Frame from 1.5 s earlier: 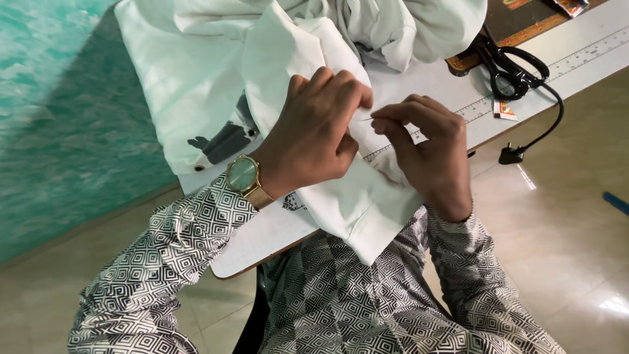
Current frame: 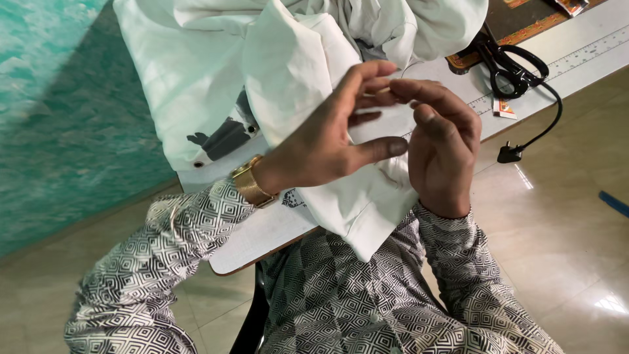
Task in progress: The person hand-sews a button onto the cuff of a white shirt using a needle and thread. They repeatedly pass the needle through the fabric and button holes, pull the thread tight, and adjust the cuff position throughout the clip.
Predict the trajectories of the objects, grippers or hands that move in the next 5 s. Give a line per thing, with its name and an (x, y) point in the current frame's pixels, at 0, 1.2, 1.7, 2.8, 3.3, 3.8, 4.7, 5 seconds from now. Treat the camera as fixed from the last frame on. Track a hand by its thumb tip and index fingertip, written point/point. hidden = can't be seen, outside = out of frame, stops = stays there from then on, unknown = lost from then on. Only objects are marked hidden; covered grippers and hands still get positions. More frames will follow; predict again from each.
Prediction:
sewing needle with thread: (386, 90) (393, 100) hidden (391, 98) (396, 106) (388, 111) (393, 119) hidden
left hand: (395, 147)/(394, 77) (381, 98)/(378, 103) (388, 117)/(372, 119) (382, 107)/(382, 101) (371, 119)/(393, 103) (372, 121)/(384, 107) (384, 124)/(383, 112) (386, 129)/(384, 111)
right hand: (427, 113)/(406, 87) (402, 109)/(406, 105) (386, 111)/(389, 100) (393, 111)/(392, 108) (407, 104)/(392, 120) (399, 111)/(387, 122) (394, 124)/(395, 118) (404, 127)/(398, 127)

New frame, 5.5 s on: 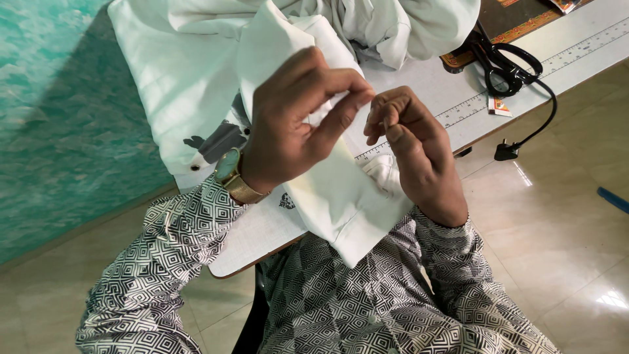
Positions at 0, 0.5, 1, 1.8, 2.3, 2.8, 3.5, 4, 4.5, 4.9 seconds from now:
left hand: (366, 98)/(358, 88) (366, 97)/(357, 89) (384, 140)/(381, 128) (374, 109)/(363, 111) (371, 138)/(364, 137) (379, 140)/(369, 139) (380, 133)/(391, 117) (376, 155)/(377, 145) (386, 153)/(380, 129) (388, 160)/(386, 158)
right hand: (388, 126)/(388, 133) (407, 121)/(410, 107) (412, 107)/(397, 111) (382, 138)/(386, 136) (405, 120)/(391, 125) (395, 124)/(382, 118) (386, 144)/(393, 142) (383, 166)/(389, 154) (393, 164)/(401, 149) (403, 152)/(416, 144)

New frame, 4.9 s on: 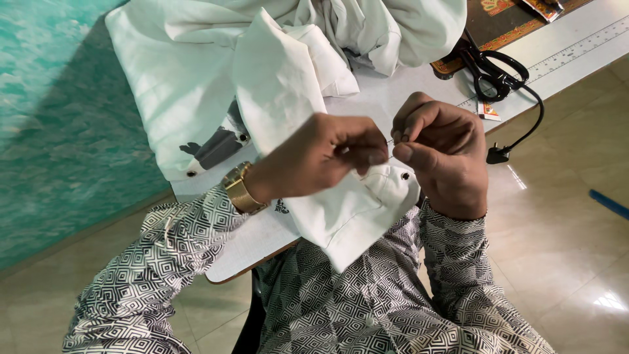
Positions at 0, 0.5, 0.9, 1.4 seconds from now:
sewing needle with thread: (390, 142) (386, 132) (376, 122) (349, 94)
left hand: (383, 162)/(381, 160) (377, 141)/(373, 142) (361, 115)/(350, 125) (341, 86)/(334, 100)
right hand: (398, 154)/(411, 147) (400, 149)/(412, 145) (413, 148)/(414, 144) (432, 136)/(423, 136)

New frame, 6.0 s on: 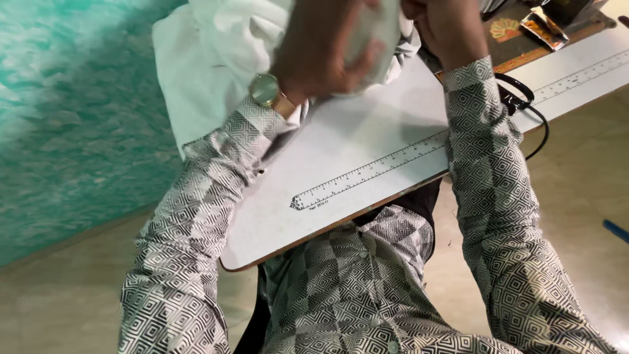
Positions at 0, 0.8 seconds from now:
white shirt with grey print: (273, 54) (285, 62)
left hand: (360, 46)/(360, 3) (301, 29)/(305, 11)
right hand: (424, 18)/(417, 12) (376, 13)/(406, 9)

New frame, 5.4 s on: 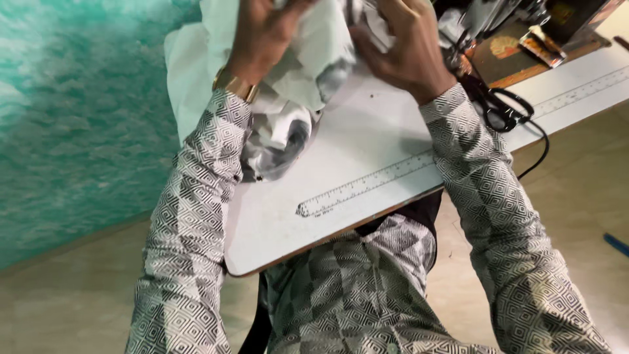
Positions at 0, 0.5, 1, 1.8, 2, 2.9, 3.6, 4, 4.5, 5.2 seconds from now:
white shirt with grey print: (287, 67) (286, 64) (294, 49) (300, 59) (294, 54) (294, 80) (299, 89) (307, 93) (311, 93) (314, 92)
right hand: (374, 27)/(381, 13) (392, 2)/(391, 21) (362, 53)/(359, 47) (386, 2)/(390, 34) (375, 11)/(398, 43) (371, 17)/(398, 48) (406, 172)/(408, 147) (397, 188)/(411, 166) (400, 187)/(414, 174) (412, 192)/(427, 180)

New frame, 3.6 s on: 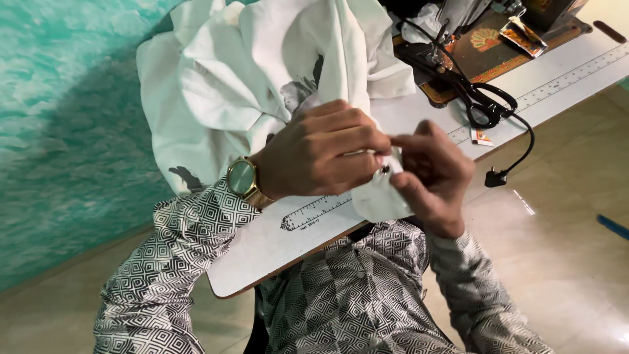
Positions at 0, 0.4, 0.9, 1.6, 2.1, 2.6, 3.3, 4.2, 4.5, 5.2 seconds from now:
white shirt with grey print: (275, 90) (285, 95) (289, 94) (291, 93) (291, 98) (293, 99) (294, 98) (277, 94) (277, 94) (274, 104)
sewing needle with thread: hidden hidden (400, 174) (403, 186) hidden hidden (409, 163) (513, 73) (473, 128) (463, 153)
left hand: (378, 168)/(361, 165) (381, 172)/(362, 170) (388, 187)/(390, 173) (393, 188)/(380, 180) (397, 208)/(408, 198) (389, 213)/(390, 209) (393, 191)/(406, 174) (381, 106)/(382, 108) (370, 102)/(370, 103) (366, 245)/(384, 232)
right hand: (393, 168)/(395, 142) (387, 184)/(400, 161) (389, 184)/(403, 169) (403, 188)/(417, 174) (400, 195)/(419, 185) (406, 205)/(411, 190) (451, 161)/(429, 171) (555, 78)/(508, 86) (513, 116)/(493, 106) (485, 134)/(468, 141)

